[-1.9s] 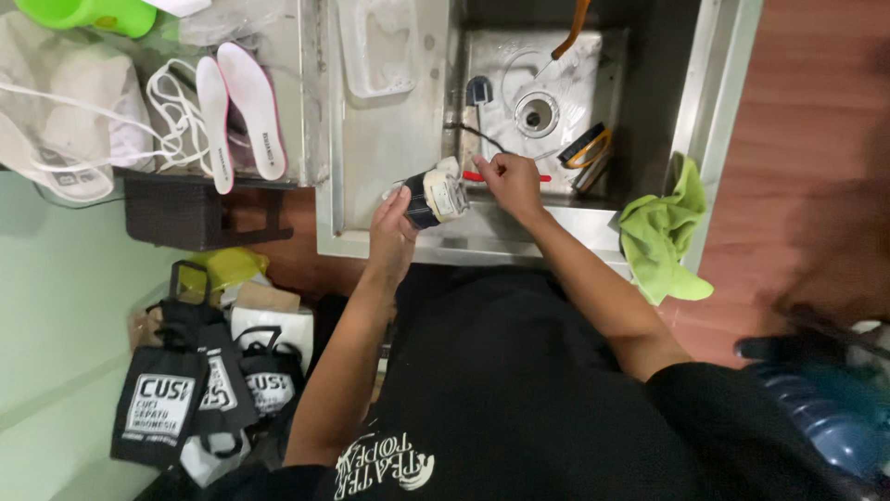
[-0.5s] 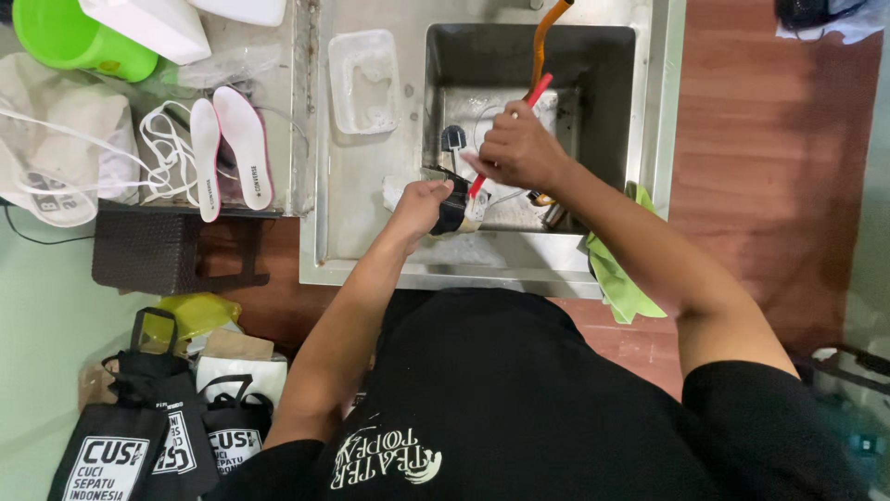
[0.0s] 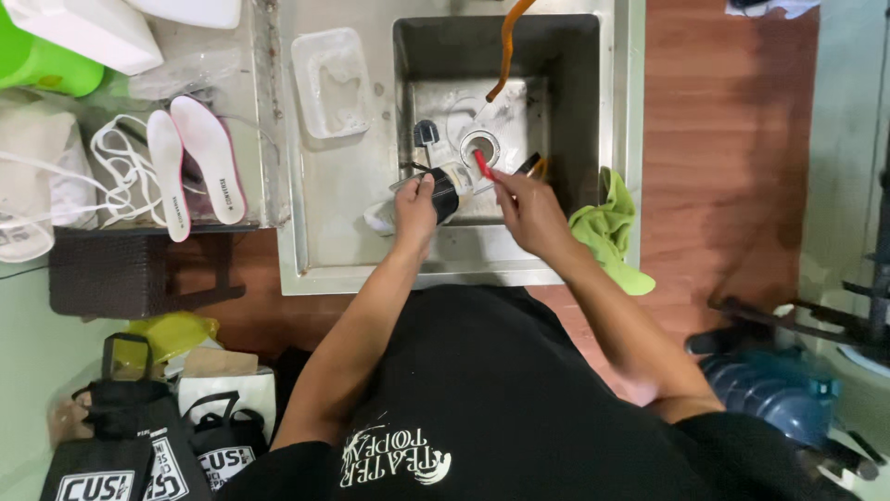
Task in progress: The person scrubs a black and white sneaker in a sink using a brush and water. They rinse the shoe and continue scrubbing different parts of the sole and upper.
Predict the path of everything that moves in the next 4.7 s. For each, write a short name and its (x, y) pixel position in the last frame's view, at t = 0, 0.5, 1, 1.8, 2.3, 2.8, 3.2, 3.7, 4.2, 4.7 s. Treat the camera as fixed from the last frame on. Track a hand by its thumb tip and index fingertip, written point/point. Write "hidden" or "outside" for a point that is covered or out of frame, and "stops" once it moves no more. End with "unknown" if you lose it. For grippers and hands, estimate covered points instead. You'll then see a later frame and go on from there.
black and white sneaker: (439, 195) (452, 203) (434, 195) (413, 192) (410, 188) (422, 202) (401, 221) (397, 218) (377, 219) (355, 218)
red toothbrush: (494, 178) (463, 182) (445, 203) (426, 209) (428, 190) (453, 167) (445, 206) (433, 187) (434, 209) (427, 207)
left hand: (427, 176)/(419, 180) (449, 187)/(452, 192) (423, 177)/(429, 186) (401, 168)/(411, 177) (390, 169)/(401, 180) (407, 180)/(415, 188) (403, 193)/(412, 204) (393, 194)/(405, 206) (373, 198)/(379, 216) (349, 196)/(354, 218)
right hand: (494, 187)/(490, 175) (468, 206)/(464, 190) (448, 226)/(439, 199) (435, 229)/(426, 200) (428, 215)/(425, 196) (448, 190)/(451, 170) (408, 198)/(438, 220) (400, 181)/(426, 199) (402, 189)/(424, 217) (392, 193)/(412, 218)

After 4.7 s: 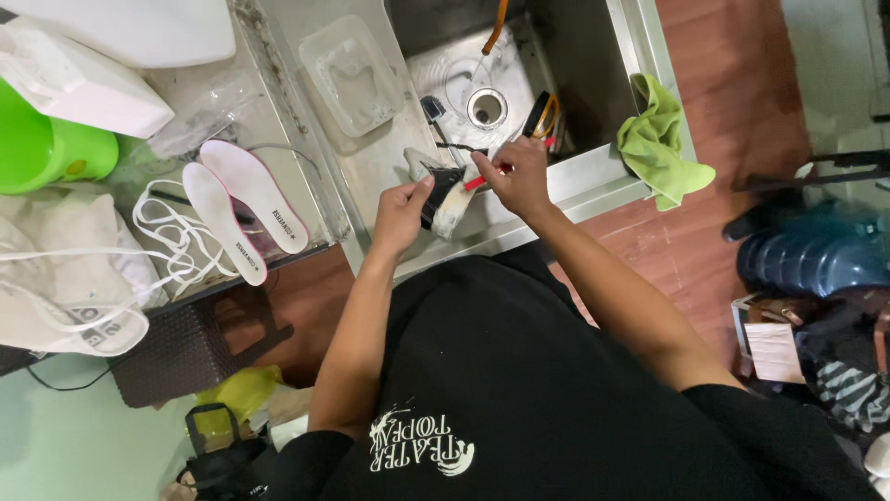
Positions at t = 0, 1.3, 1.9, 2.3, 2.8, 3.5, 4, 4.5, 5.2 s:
red toothbrush: (509, 163) (493, 189) (480, 191) (498, 176) (499, 175) (513, 154) (508, 167) (497, 177) (506, 164)
left hand: (432, 178)/(441, 199) (430, 184)/(439, 208) (420, 187)/(431, 204) (431, 186)/(441, 202) (440, 186)/(452, 203) (438, 190)/(451, 209) (427, 193)/(435, 215) (429, 186)/(440, 207) (423, 193)/(433, 212)
right hand: (471, 161)/(495, 180) (461, 178)/(484, 198) (463, 171)/(482, 194) (464, 170)/(489, 186) (459, 175)/(487, 187) (465, 162)/(492, 175) (467, 171)/(489, 185) (455, 182)/(481, 193) (461, 166)/(485, 182)

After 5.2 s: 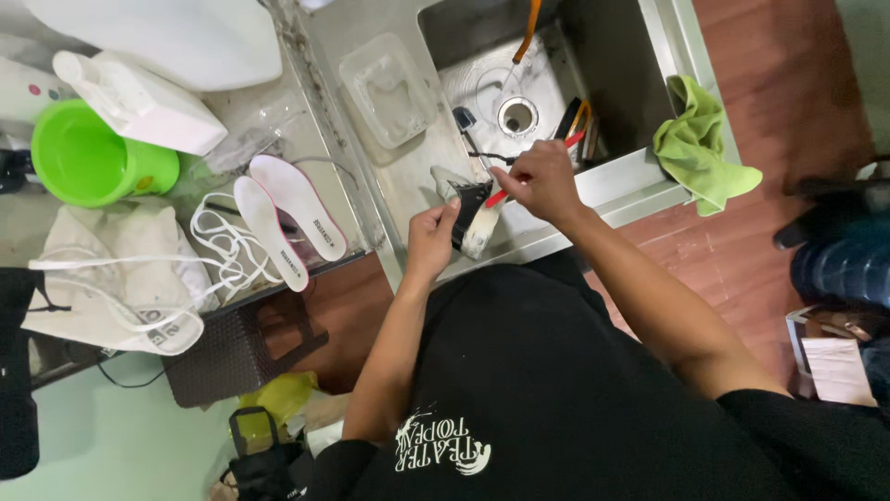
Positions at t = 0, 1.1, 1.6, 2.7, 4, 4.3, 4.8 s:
black and white sneaker: (471, 213) (468, 216) (470, 226) (473, 230) (521, 157) (531, 110) (519, 59)
red toothbrush: (534, 170) (520, 179) (505, 172) (488, 190) (507, 159) stops
orange water hose: (530, 29) (530, 29) (530, 29) (530, 29) (530, 29) (527, 5) (603, 26)
left hand: (452, 200)/(463, 219) (440, 209)/(451, 223) (437, 236)/(448, 255) (436, 239)/(447, 241) (536, 167)/(522, 148) (565, 128)/(548, 113) (553, 98)/(555, 67)
right hand: (490, 174)/(513, 188) (498, 170)/(512, 188) (487, 162)/(503, 170) (477, 159)/(499, 166) (535, 82)/(530, 55) (514, 49)/(513, 45) (582, 110)/(576, 110)

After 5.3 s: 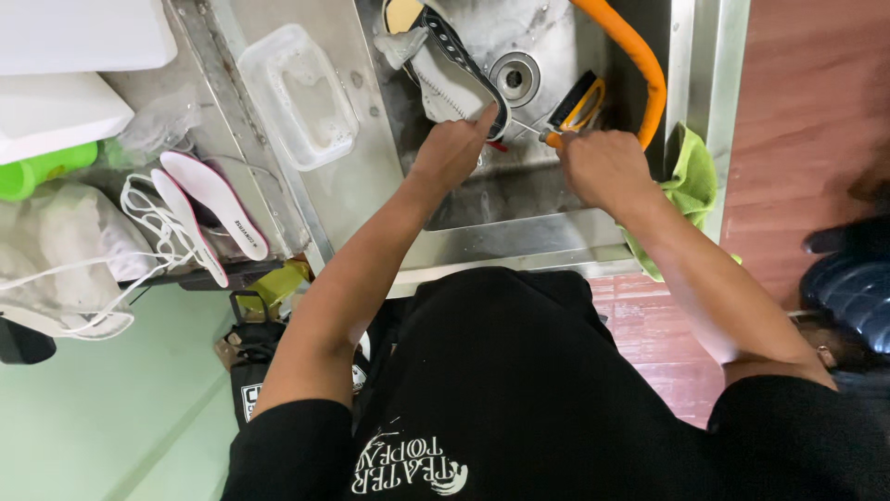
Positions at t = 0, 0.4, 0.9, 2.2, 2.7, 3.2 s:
black and white sneaker: (445, 70) (451, 64) (446, 67) (506, 167) (426, 192) (384, 204)
orange water hose: (645, 63) (624, 75) (630, 78) (633, 62) (496, 74) (496, 74)
left hand: (473, 137)/(494, 104) (474, 138)/(500, 105) (469, 142)/(491, 112) (492, 254)/(503, 233) (416, 260)/(437, 246) (397, 242)/(399, 222)
right hand: (564, 157)/(573, 155) (544, 169)/(555, 169) (542, 169)/(553, 172) (565, 119)/(564, 110) (514, 181)/(516, 160) (567, 255)/(572, 238)

